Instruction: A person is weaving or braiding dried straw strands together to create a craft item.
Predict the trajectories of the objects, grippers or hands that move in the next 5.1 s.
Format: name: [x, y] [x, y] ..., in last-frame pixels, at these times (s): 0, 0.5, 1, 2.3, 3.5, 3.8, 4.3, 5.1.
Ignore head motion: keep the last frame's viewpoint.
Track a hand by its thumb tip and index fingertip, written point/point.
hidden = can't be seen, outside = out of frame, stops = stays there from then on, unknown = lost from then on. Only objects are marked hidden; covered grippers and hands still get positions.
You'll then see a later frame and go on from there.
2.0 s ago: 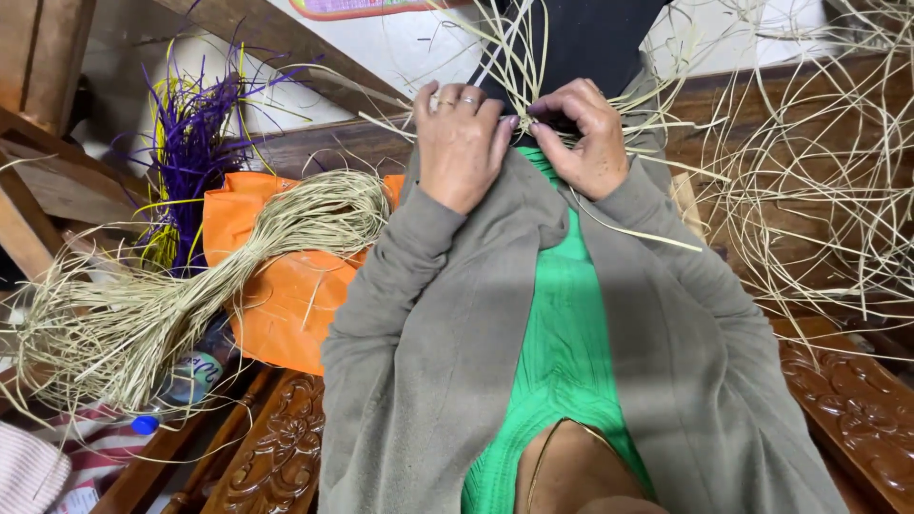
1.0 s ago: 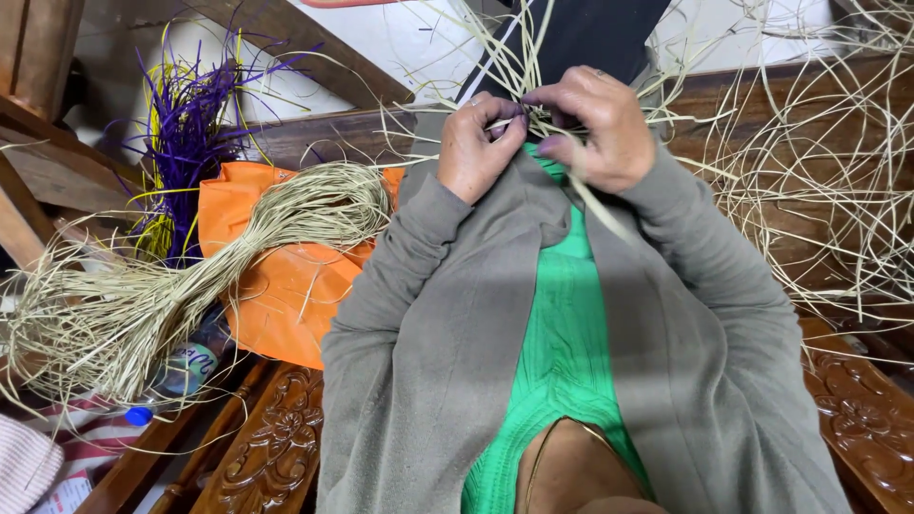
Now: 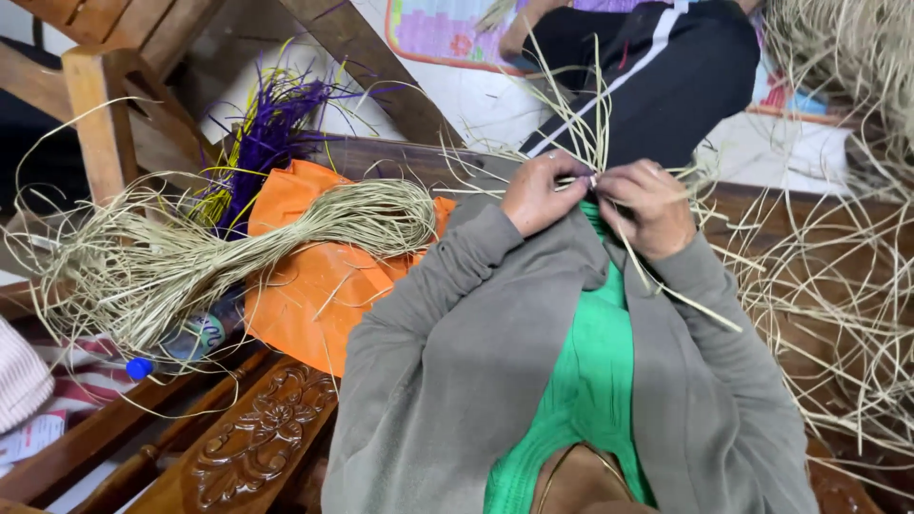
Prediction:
left hand: [587, 181]/[589, 172] [594, 182]/[594, 177] [591, 182]/[592, 176] [593, 178]/[588, 177] [577, 100]/[567, 107] [579, 108]/[564, 128] [573, 115]/[577, 140] [580, 159]/[575, 163]
right hand: [595, 198]/[596, 188] [607, 201]/[602, 194] [595, 185]/[610, 157] [607, 208]/[639, 155] [594, 218]/[611, 206] [612, 230]/[630, 187] [859, 276]/[738, 248] [658, 173]/[713, 141]

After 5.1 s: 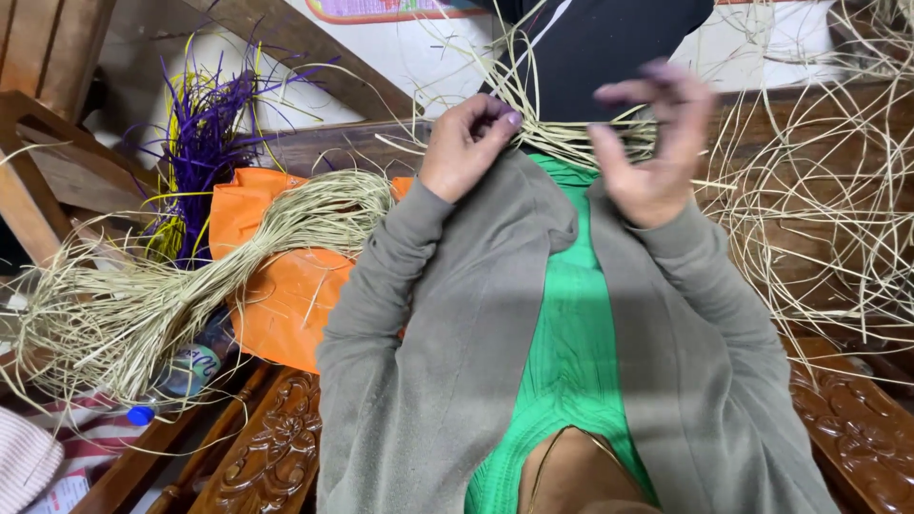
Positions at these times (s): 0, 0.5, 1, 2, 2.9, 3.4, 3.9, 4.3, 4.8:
partly woven straw strands: [531, 130] [536, 140] [537, 145] [483, 142] [481, 153] [492, 154] [496, 150] [507, 148] [504, 148]
left hand: [517, 117]/[513, 121] [529, 130]/[522, 134] [531, 130]/[521, 143] [468, 132]/[462, 151] [472, 138]/[467, 152] [436, 152]/[440, 143] [482, 176]/[483, 172] [381, 200]/[378, 201] [496, 174]/[495, 159]
right hand: [599, 120]/[652, 73] [542, 149]/[553, 148] [545, 152]/[549, 148] [707, 133]/[710, 130] [692, 187]/[712, 197] [633, 130]/[574, 111] [506, 161]/[501, 150] [555, 116]/[557, 113] [504, 168]/[512, 163]

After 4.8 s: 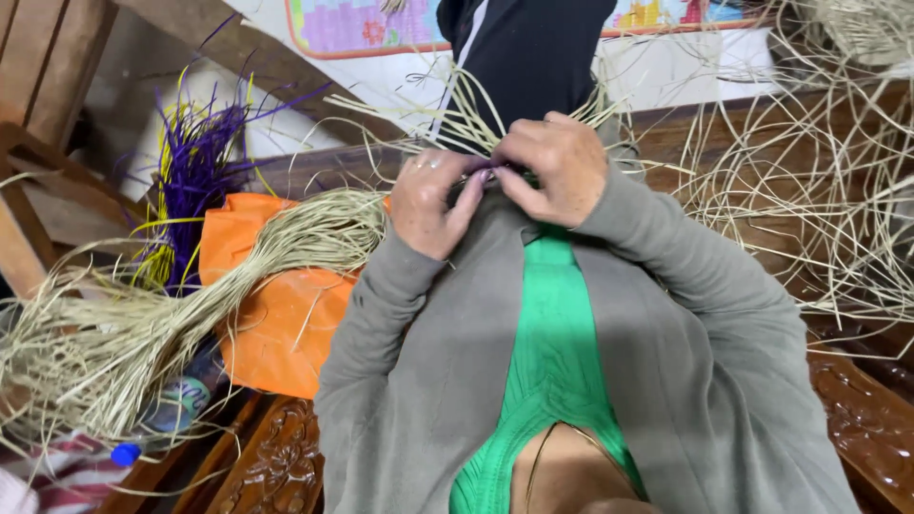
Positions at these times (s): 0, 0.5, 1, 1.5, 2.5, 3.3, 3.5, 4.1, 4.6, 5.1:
partly woven straw strands: [493, 154] [504, 149] [504, 162] [501, 159] [507, 167] stops
left hand: [487, 177]/[485, 164] [453, 171]/[449, 168] [385, 173]/[375, 147] [497, 175]/[495, 161] [416, 147]/[424, 145] [500, 194]/[505, 177] [502, 188]/[501, 179] [320, 157]/[315, 146] [485, 173]/[485, 171] [400, 198]/[398, 203]
right hand: [493, 172]/[500, 168] [492, 179]/[494, 182] [519, 156]/[520, 156] [517, 149]/[514, 148] [520, 178]/[522, 176] [518, 175]/[517, 175] [515, 178]/[514, 178] [524, 193]/[532, 199] [512, 169]/[518, 168] [524, 150]/[528, 152]

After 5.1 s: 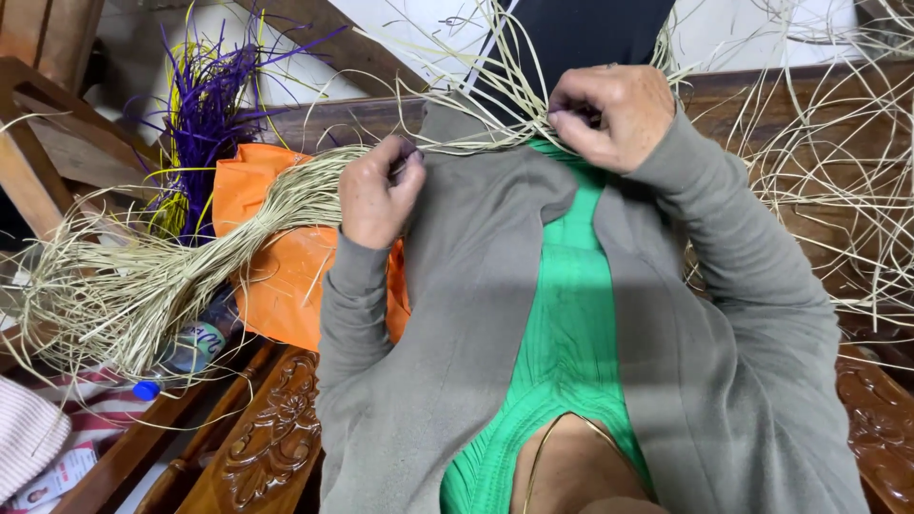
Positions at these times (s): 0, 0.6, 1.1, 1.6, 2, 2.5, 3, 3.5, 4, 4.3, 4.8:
partly woven straw strands: [537, 128] [537, 127] [531, 128] [522, 125] [518, 120] [525, 122] [521, 115] [531, 116] stops
left hand: [415, 160]/[413, 166] [463, 141]/[460, 118] [513, 138]/[509, 133] [450, 176]/[433, 173] [397, 203]/[388, 204] [415, 161]/[408, 145] [514, 128]/[514, 128] [518, 120]/[517, 126] stops
right hand: [557, 114]/[561, 116] [552, 112]/[554, 109] [545, 120]/[534, 105] [532, 111]/[532, 102] [534, 99]/[537, 94] [533, 108]/[533, 100] [536, 112]/[536, 103] [541, 103]/[550, 94] [535, 129]/[549, 122] [537, 134]/[541, 135] [549, 118]/[541, 102]

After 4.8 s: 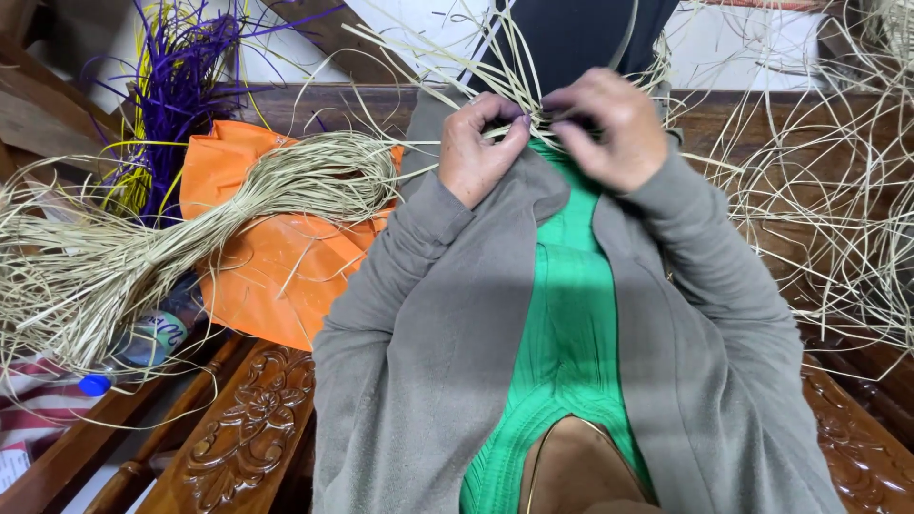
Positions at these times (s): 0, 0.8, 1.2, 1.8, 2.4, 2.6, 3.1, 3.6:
partly woven straw strands: [536, 117] [545, 114] [547, 114] [542, 115] [523, 104] [516, 104] [512, 116] [505, 116]
left hand: [523, 118]/[523, 124] [528, 121]/[529, 121] [533, 121]/[531, 122] [534, 122]/[526, 118] [505, 105]/[503, 110] [501, 106]/[497, 112] [502, 110]/[494, 128] [502, 112]/[499, 131]
right hand: [558, 117]/[551, 100] [549, 131]/[551, 131] [560, 124]/[553, 125] [551, 114]/[564, 114] [527, 128]/[541, 121] [522, 127]/[532, 121] [522, 126]/[528, 117] [511, 124]/[517, 119]

